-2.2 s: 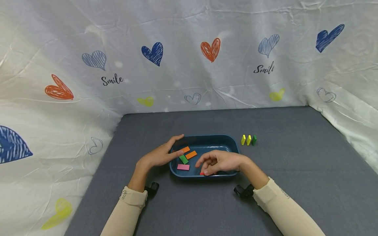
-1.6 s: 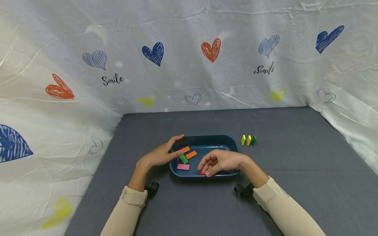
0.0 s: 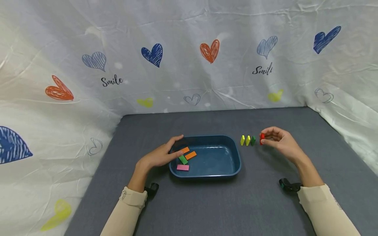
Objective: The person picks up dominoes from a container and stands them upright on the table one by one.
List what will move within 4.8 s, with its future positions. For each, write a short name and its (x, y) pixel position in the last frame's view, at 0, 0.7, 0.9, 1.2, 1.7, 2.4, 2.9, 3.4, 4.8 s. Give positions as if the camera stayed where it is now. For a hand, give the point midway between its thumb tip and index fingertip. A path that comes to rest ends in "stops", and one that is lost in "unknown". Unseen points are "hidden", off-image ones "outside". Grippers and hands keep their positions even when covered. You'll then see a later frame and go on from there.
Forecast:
right hand: (260, 138) (257, 140) (257, 140) (257, 140) (257, 140) (236, 134) (209, 146) (204, 149) (180, 167)

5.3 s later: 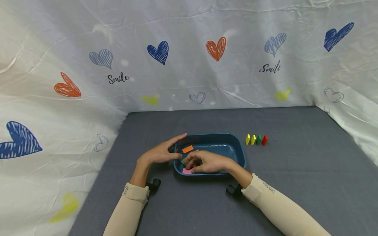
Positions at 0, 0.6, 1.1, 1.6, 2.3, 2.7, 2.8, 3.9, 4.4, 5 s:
pink domino: (188, 171) (188, 172) (188, 172) (188, 172) (189, 173) (191, 172) (191, 172) (231, 142) (269, 131) (275, 138)
right hand: (186, 168) (186, 168) (186, 168) (185, 170) (187, 172) (189, 172) (190, 172) (229, 145) (266, 131) (273, 138)

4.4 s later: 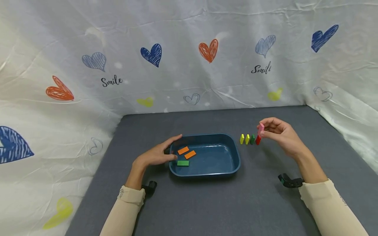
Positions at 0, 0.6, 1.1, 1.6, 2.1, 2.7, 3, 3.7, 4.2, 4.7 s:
pink domino: (261, 130) (268, 137) (264, 138) stops
right hand: (258, 130) (266, 137) (262, 138) (262, 139) (263, 137) (233, 132) (216, 138) (191, 149) (182, 158) (179, 161)

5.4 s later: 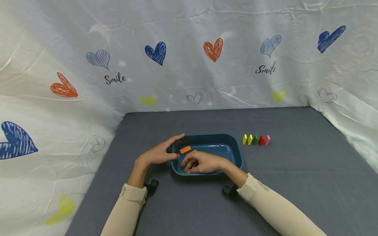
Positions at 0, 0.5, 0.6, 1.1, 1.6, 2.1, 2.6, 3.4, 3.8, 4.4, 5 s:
light green domino: (187, 172) (187, 173) (187, 173) (187, 173) (189, 172) (200, 163) (225, 142) (266, 131) (279, 133) (274, 140) (273, 140)
right hand: (183, 170) (183, 169) (183, 169) (185, 169) (187, 171) (199, 164) (223, 144) (263, 130) (276, 132) (272, 138) (271, 139)

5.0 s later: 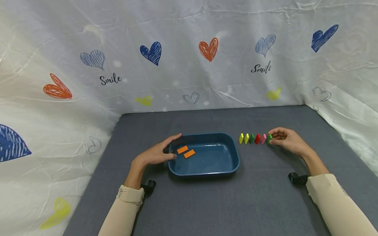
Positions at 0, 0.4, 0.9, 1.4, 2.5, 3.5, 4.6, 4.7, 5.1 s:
orange domino: (189, 153) (189, 153) (189, 153) (189, 153) (189, 153) (191, 157) (191, 172) stops
right hand: (267, 138) (267, 135) (249, 127) (217, 140) (189, 154) (187, 158) (186, 166) (186, 165) (185, 170)

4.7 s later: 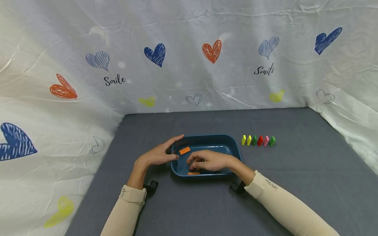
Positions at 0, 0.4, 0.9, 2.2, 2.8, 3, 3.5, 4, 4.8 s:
orange domino: (194, 173) (194, 173) (194, 174) (198, 171) (214, 151) (229, 141) (269, 133) (284, 132) (279, 141)
right hand: (188, 166) (187, 171) (189, 172) (196, 173) (213, 153) (227, 143) (267, 131) (284, 131) (277, 140)

